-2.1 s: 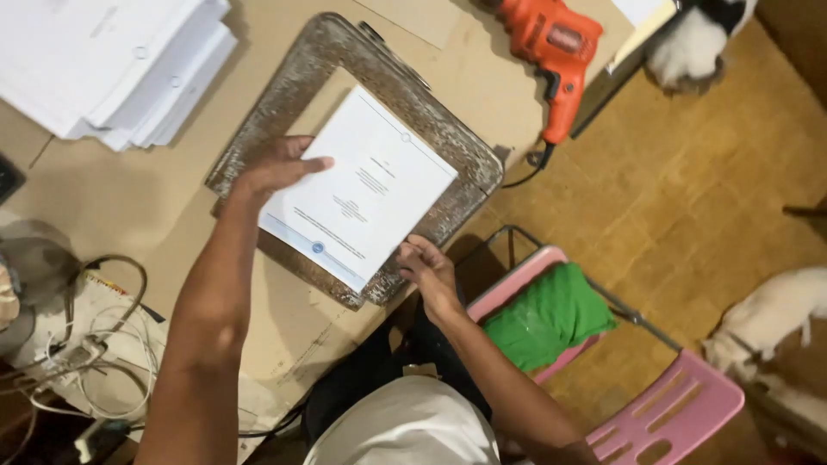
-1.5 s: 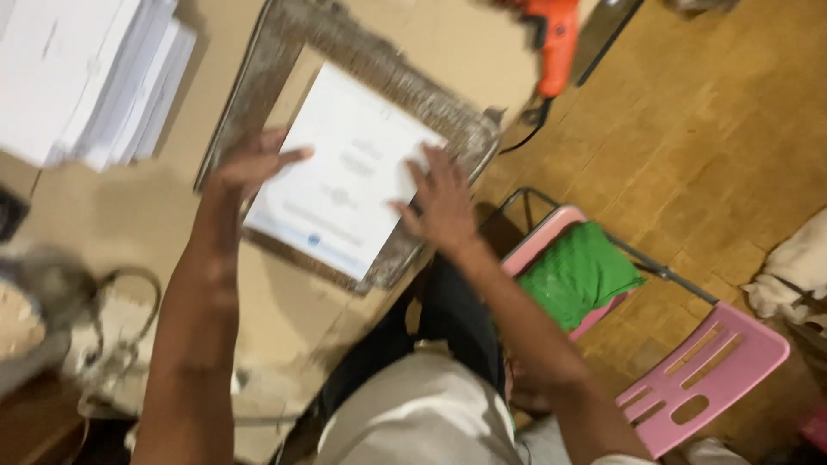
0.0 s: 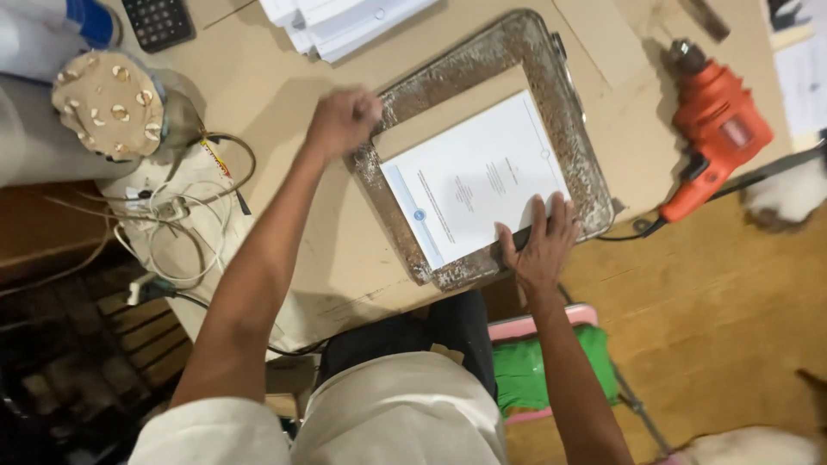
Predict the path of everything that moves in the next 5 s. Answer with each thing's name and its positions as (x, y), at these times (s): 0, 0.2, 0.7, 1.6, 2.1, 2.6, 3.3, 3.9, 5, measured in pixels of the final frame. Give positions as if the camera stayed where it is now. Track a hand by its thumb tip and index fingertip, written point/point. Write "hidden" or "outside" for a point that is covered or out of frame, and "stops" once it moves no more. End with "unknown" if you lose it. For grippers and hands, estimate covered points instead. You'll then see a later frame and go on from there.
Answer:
left hand: (375, 103)/(361, 122) (394, 175)/(387, 163) (394, 176)/(385, 162) (398, 173)/(384, 156) (391, 170)/(380, 156) (389, 165)/(388, 165) (423, 237)/(405, 229) (421, 245)/(421, 231) (508, 209)/(496, 176)
right hand: (500, 227)/(540, 195) (498, 226)/(536, 197) (540, 185)/(552, 172) (533, 101)/(526, 85) (531, 99)/(525, 91) (533, 101)/(527, 91) (528, 95)/(529, 86) (538, 87)/(539, 82) (552, 169)/(552, 165)

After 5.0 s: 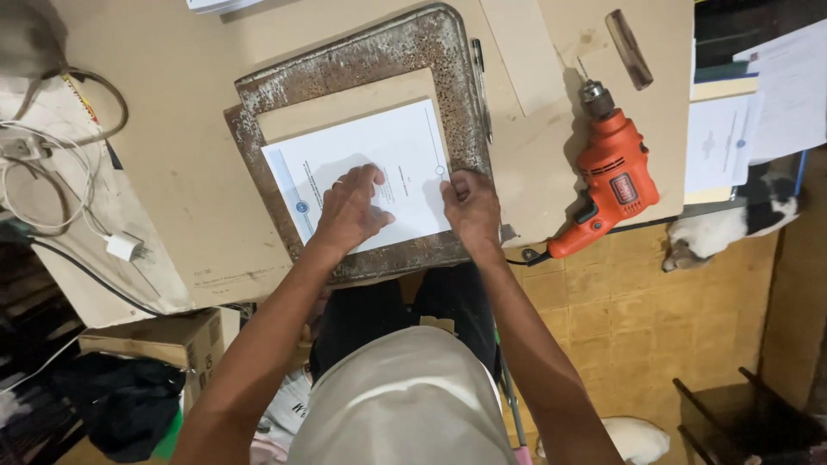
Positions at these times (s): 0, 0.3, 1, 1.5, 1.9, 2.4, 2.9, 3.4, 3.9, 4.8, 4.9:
orange electric drill: (614, 171) (614, 171) (614, 171) (612, 171) (630, 187) (545, 325) (511, 319) (510, 319) (512, 316) (489, 300) (489, 299)
left hand: (388, 219)/(382, 183) (390, 219)/(380, 183) (389, 220)/(382, 185) (435, 225)/(429, 192) (437, 222)/(426, 190) (452, 224)/(430, 173) (455, 226)/(432, 173) (453, 225)/(433, 172) (453, 223)/(434, 170) (438, 216)/(434, 173) (439, 217)/(436, 173)
right hand: (445, 184)/(449, 179) (426, 209)/(423, 201) (487, 203)/(489, 191) (583, 200)/(601, 183) (612, 224)/(610, 215) (550, 373)/(569, 357) (523, 366)/(533, 347) (523, 367)/(535, 345) (524, 365)/(541, 341) (514, 354)/(543, 275) (514, 354)/(545, 273)

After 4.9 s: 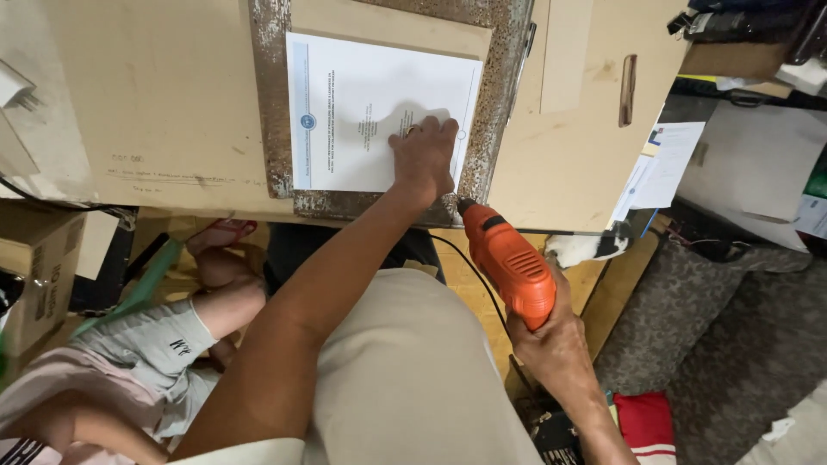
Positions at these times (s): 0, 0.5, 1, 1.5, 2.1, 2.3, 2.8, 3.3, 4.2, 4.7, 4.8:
orange electric drill: (509, 265) (504, 258) (496, 246) (516, 283) (454, 293) (448, 289) (444, 281) (441, 273) (427, 254) (436, 268) (449, 291)
left hand: (439, 176)/(449, 133) (438, 173)/(446, 130) (441, 175)/(447, 133) (441, 175)/(448, 132) (402, 185)/(401, 135) (397, 183)/(401, 130) (399, 181)/(403, 128) (398, 172)/(404, 128) stops
right hand: (514, 315)/(552, 253) (513, 312)/(547, 251) (507, 304)/(527, 241) (515, 339)/(538, 288) (455, 342)/(489, 292) (452, 337)/(485, 288) (450, 333)/(478, 284) (451, 328)/(480, 277) (448, 315)/(466, 256) (449, 320)/(485, 264) (457, 345)/(497, 292)

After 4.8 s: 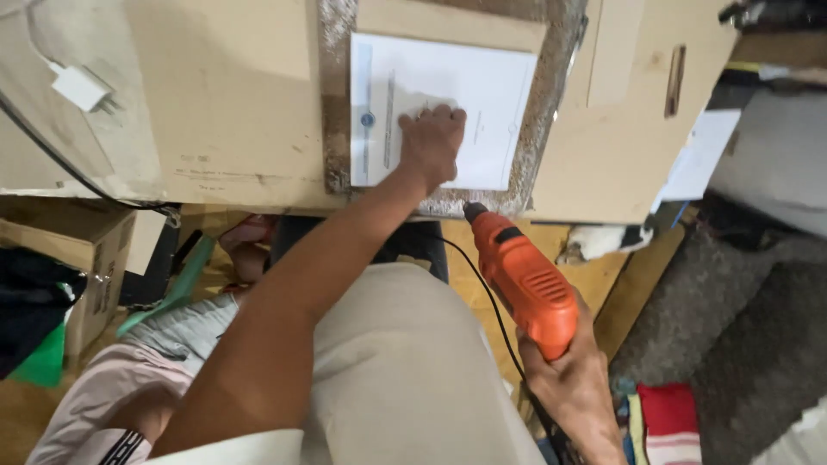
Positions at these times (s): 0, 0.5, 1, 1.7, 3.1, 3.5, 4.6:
orange electric drill: (526, 283) (478, 287) (470, 274) (467, 270) (453, 248) (454, 297) (396, 273)
left hand: (443, 164)/(457, 125) (403, 168)/(415, 122) (407, 178)/(416, 119) (404, 167)/(415, 119) (401, 157)/(417, 119) (398, 168)/(413, 127) (358, 171)/(379, 125)
right hand: (526, 335)/(560, 284) (477, 340)/(508, 288) (466, 325)/(497, 274) (466, 324)/(494, 272) (461, 307)/(483, 243) (443, 352)/(488, 306) (393, 332)/(421, 275)

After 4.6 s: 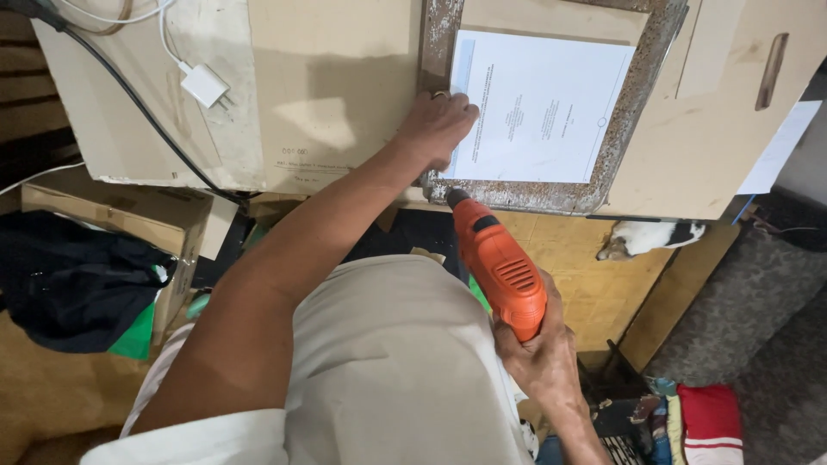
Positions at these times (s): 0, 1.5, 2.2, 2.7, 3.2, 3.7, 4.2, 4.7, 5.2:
white printed document stack with blue border: (532, 111) (532, 111) (532, 111) (532, 111) (532, 111) (532, 111) (532, 111) (536, 120) (590, 132)
orange electric drill: (501, 267) (482, 244) (555, 280) (729, 177) (731, 140) stops
left hand: (442, 166)/(465, 120) (444, 150)/(472, 122) (447, 143)/(461, 128) outside outside outside (453, 123)/(419, 107) (493, 136)/(451, 119) (502, 113)/(521, 89)
right hand: (502, 324)/(525, 269) (490, 308)/(514, 243) (602, 318)/(583, 310) (729, 204)/(704, 185) (733, 167)/(700, 181) (713, 173)/(704, 187) (586, 152)/(589, 149) (591, 132)/(600, 133) (634, 148)/(645, 133)

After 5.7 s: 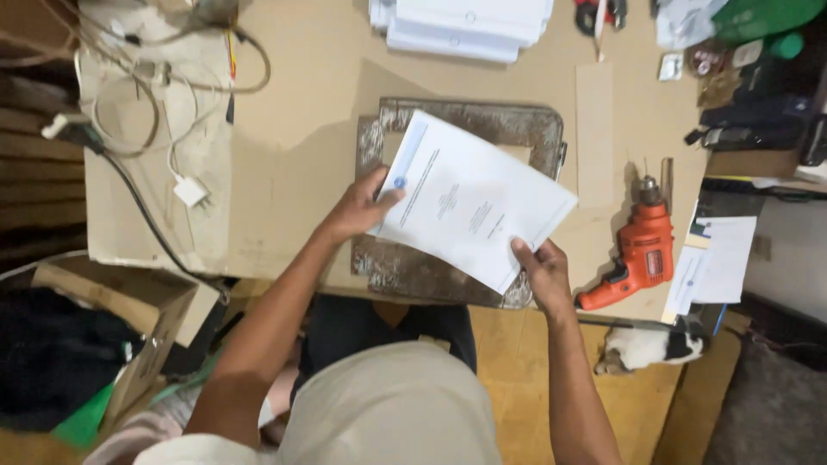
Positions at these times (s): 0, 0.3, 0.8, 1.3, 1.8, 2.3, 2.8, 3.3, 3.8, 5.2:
white printed document stack with blue border: (470, 203) (459, 210) (432, 212) (441, 205) (421, 201) (419, 194) (418, 194) (417, 193) (417, 192) (422, 197)
clear pen with black cap: (562, 158) (562, 158) (562, 158) (575, 203) (486, 156) (468, 128) (466, 127) (468, 127) (468, 129) (513, 124)
left hand: (407, 190)/(404, 186) (379, 190)/(386, 182) (391, 199)/(399, 168) (400, 170)/(412, 157) (429, 176)/(431, 153) (430, 173)/(431, 149) (429, 172)/(430, 151) (429, 172)/(430, 148) (429, 171)/(430, 150) (416, 183)/(413, 158)
right hand: (516, 240)/(517, 233) (489, 255)/(495, 251) (564, 220)/(562, 220) (564, 208)/(586, 178) (456, 151)/(457, 141) (437, 138)/(435, 135) (436, 141)/(433, 139) (440, 140)/(436, 137) (440, 142)/(435, 140) (489, 128)/(491, 130)

